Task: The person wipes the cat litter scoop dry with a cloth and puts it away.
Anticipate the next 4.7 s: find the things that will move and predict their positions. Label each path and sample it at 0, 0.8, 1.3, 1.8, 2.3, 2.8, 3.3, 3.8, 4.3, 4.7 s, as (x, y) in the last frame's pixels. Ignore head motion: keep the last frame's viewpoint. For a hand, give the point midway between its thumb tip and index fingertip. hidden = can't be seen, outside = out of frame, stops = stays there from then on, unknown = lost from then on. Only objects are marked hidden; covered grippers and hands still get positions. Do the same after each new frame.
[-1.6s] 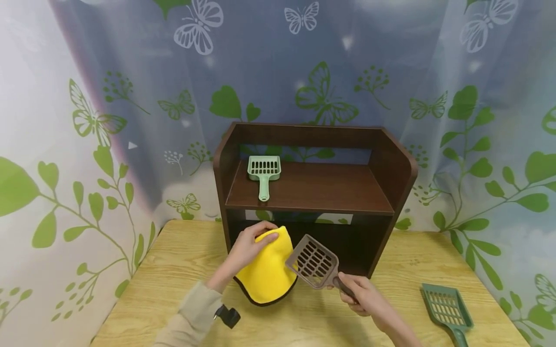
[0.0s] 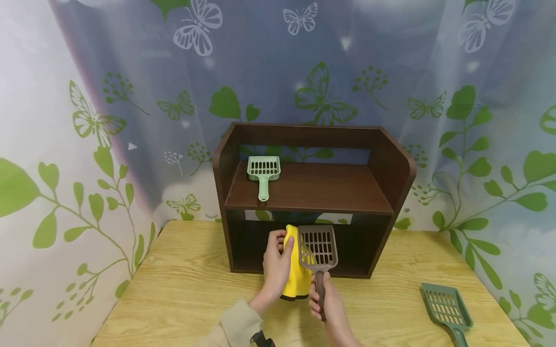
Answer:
yellow cloth: (295, 268) (289, 271) (276, 276) (273, 277) (275, 282) (274, 280) (272, 280) stops
brown litter scoop: (318, 257) (313, 258) (302, 271) (303, 275) (319, 259) (320, 248) (327, 201) (322, 175) (311, 174) (307, 174)
left hand: (291, 233) (282, 230) (283, 228) (283, 234) (281, 242) (282, 244) (280, 247) stops
right hand: (317, 269) (315, 271) (314, 285) (320, 284) (332, 272) (334, 260) (341, 221) (325, 187) (310, 182) (307, 180)

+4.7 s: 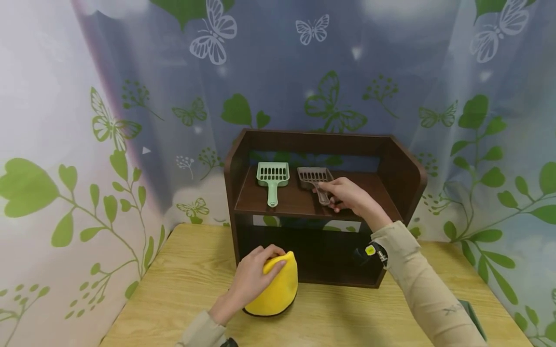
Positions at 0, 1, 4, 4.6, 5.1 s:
yellow cloth: (277, 288) (284, 287) (282, 283) (281, 283) (277, 277)
dark green litter scoop: (471, 315) (471, 315) (412, 311) (378, 294) (346, 278)
right hand: (316, 186) (376, 211) (413, 320) (382, 302) (350, 284)

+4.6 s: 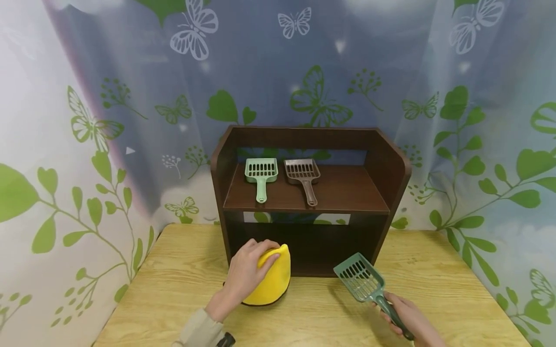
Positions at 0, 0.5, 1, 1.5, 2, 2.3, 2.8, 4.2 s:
yellow cloth: (272, 279) (268, 273) (280, 250) (280, 238) (272, 233) (278, 237) (285, 238) (273, 276)
dark green litter scoop: (366, 284) (334, 271) (313, 268) (315, 266) (310, 268) (315, 268) (317, 263) (322, 257)
left hand: (280, 248) (276, 241) (291, 231) (313, 256) (307, 244) (314, 254) (299, 261) (279, 236)
right hand: (371, 292) (340, 277) (320, 274) (314, 269) (313, 272) (315, 271) (323, 270) (331, 266)

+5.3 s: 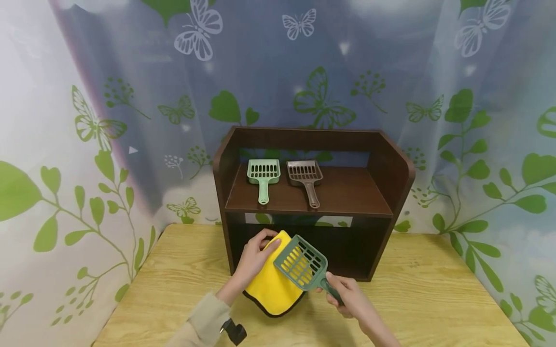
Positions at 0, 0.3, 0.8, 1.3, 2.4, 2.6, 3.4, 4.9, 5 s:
yellow cloth: (274, 280) (270, 283) (290, 262) (304, 268) (285, 270) (292, 267) (300, 278) (276, 281) (277, 281)
dark green litter scoop: (307, 268) (306, 269) (297, 288) (293, 293) (331, 262) (329, 259) (319, 258) (311, 274) (313, 271)
left hand: (281, 235) (280, 238) (301, 246) (313, 260) (286, 232) (288, 231) (290, 242) stops
right hand: (320, 276) (318, 277) (313, 286) (311, 291) (339, 273) (334, 270) (320, 270) (326, 285) (328, 284)

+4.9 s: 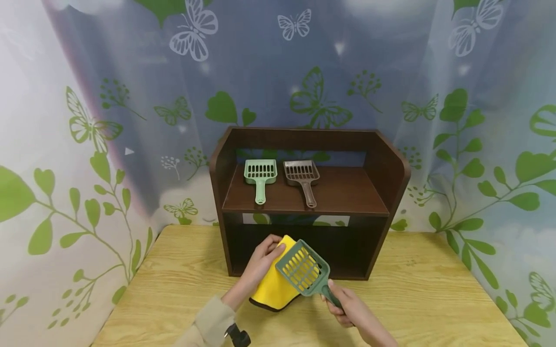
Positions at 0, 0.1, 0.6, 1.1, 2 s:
dark green litter scoop: (308, 274) (311, 271) (328, 262) (344, 241) hidden
left hand: (286, 241) (285, 242) (282, 249) (276, 251) unknown
right hand: (323, 285) (325, 284) (340, 276) (356, 255) unknown

